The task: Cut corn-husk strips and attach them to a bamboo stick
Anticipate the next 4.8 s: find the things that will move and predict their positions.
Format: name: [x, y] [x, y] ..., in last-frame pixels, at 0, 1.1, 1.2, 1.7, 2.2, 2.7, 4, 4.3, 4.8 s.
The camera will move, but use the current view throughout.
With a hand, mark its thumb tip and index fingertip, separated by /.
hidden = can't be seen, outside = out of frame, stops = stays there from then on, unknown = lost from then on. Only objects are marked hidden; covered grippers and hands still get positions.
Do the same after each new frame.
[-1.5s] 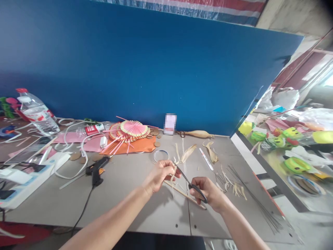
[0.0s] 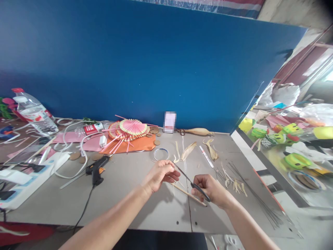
black-handled scissors: [192, 184] [194, 182] [195, 182] [200, 179] [202, 186] stops
bamboo stick: [186, 193] [186, 193] [186, 193] [186, 193] [186, 193] [171, 184] [175, 175] [177, 177] [184, 169]
short corn-husk piece: [171, 163] [173, 163] [173, 163] [170, 162] [159, 162] [162, 159] [171, 169] [174, 171] [168, 163]
long thin corn-husk strip: [174, 182] [174, 178] [174, 178] [173, 173] [171, 163] stops
left hand: [174, 170]/[174, 170] [174, 166]/[173, 164] [173, 165]/[172, 165] [167, 161]/[168, 162] [158, 162]/[157, 163] [158, 160]/[159, 160] [174, 169]/[173, 175] [177, 172]/[176, 178] [163, 166]/[163, 170]
right hand: [190, 192]/[199, 191] [190, 191]/[199, 191] [191, 191]/[199, 191] [198, 184]/[206, 186] [210, 197]/[212, 197] [182, 189]/[181, 192] [176, 168]/[174, 179] [177, 169]/[176, 181] [187, 164]/[185, 170]

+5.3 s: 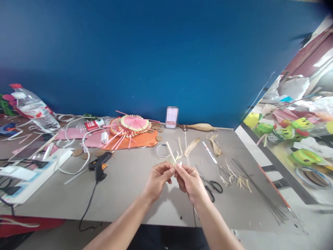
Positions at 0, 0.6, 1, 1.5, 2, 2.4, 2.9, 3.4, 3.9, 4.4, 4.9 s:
bamboo stick: [178, 171] [206, 174] [180, 172] [180, 177] [206, 171] [175, 179] stops
short corn-husk piece: [177, 165] [175, 166] [178, 165] [176, 169] [171, 164] [169, 161] [176, 165] [176, 168] [172, 168] [175, 170] [174, 173]
left hand: [176, 169]/[176, 174] [171, 169]/[171, 172] [174, 168]/[174, 172] [177, 172]/[176, 179] [167, 167]/[167, 169] [166, 165]/[167, 167] [171, 171]/[172, 164] [176, 171]/[176, 172] [172, 171]/[171, 174] [175, 174]/[175, 176] [174, 172]/[174, 178]
right hand: [178, 163]/[178, 176] [203, 159]/[203, 172] [181, 169]/[176, 178] [179, 168]/[178, 181] [203, 160]/[201, 169] [179, 178]/[175, 177] [179, 163]/[182, 170] [176, 168]/[179, 174] [187, 162]/[190, 167] [175, 172]/[177, 176] [176, 176]/[177, 180]

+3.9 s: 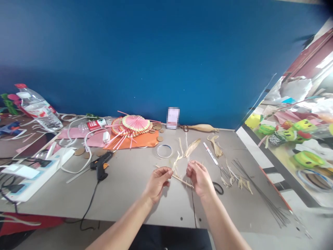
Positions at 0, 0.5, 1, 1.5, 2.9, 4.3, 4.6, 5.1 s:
black-handled scissors: [216, 187] [216, 187] [216, 187] [216, 187] [216, 187] [216, 187] [216, 187] [208, 186]
short corn-husk piece: [173, 168] [176, 170] [175, 173] [178, 176] [183, 178] [183, 178] [179, 175] [173, 171]
left hand: [173, 171]/[172, 174] [176, 174]/[176, 177] [175, 173]/[175, 178] [176, 176]/[176, 180] [184, 183]/[183, 181] [183, 183]/[183, 183] [181, 180]/[180, 183] [173, 175]/[172, 177]
right hand: [188, 163]/[191, 168] [176, 172]/[178, 176] [177, 177]/[178, 180] [179, 180]/[181, 183] [184, 180]/[186, 184] [184, 174]/[186, 181] [199, 170]/[199, 174] [213, 193]/[215, 190]

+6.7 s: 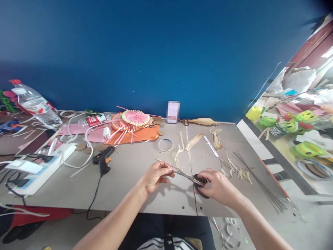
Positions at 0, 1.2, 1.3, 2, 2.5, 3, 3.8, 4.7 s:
black-handled scissors: [192, 179] [192, 179] [193, 179] [191, 180] [192, 179] [194, 180] [192, 178] [198, 172]
right hand: [201, 187]/[203, 187] [201, 185]/[203, 186] [201, 185]/[202, 187] [200, 186]/[203, 188] [198, 186]/[203, 188] [202, 187]/[202, 188] [198, 186]/[204, 187] [194, 176]/[197, 179]

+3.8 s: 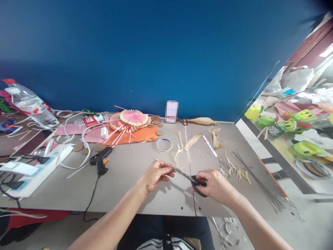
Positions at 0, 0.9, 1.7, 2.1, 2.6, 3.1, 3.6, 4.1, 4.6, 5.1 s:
black-handled scissors: [190, 178] [197, 173] [192, 161] [195, 169] [192, 168] [185, 175] [180, 173] stops
short corn-husk piece: [173, 168] [176, 169] [180, 171] [187, 178] [186, 178] [173, 153] [172, 151] stops
left hand: [173, 168]/[174, 168] [173, 166]/[173, 167] [175, 170]/[175, 172] [187, 178]/[188, 179] [188, 182]/[184, 185] [173, 153]/[172, 155] [171, 153]/[170, 155] stops
right hand: [197, 186]/[202, 188] [192, 176]/[195, 179] [186, 170]/[186, 167] [189, 181]/[191, 175] [187, 181]/[190, 173] [181, 179]/[182, 177] [178, 179]/[181, 179] [176, 182]/[181, 182] [177, 180]/[183, 183] [179, 179]/[185, 183]

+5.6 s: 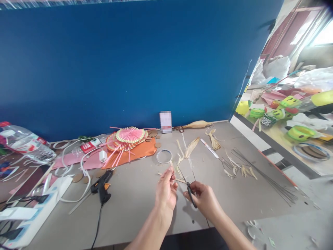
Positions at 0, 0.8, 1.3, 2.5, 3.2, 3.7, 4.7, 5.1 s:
black-handled scissors: [188, 186] [187, 185] [187, 186] [192, 186] [192, 185] [192, 185] [197, 184] [199, 184]
short corn-husk piece: [172, 165] [174, 166] [174, 166] [178, 169] [178, 169] [179, 169] [180, 173] [180, 176]
left hand: [172, 168]/[172, 171] [175, 170]/[173, 171] [175, 169]/[174, 172] [178, 172]/[178, 175] [178, 172]/[176, 176] [178, 173]/[177, 177] [179, 174]/[176, 179] [179, 177]/[176, 180]
right hand: [185, 193]/[190, 195] [186, 193]/[192, 194] [186, 192]/[193, 195] [190, 192]/[194, 195] [191, 191]/[197, 195] [192, 191]/[196, 196] [197, 191]/[200, 197] [203, 191]/[205, 196]

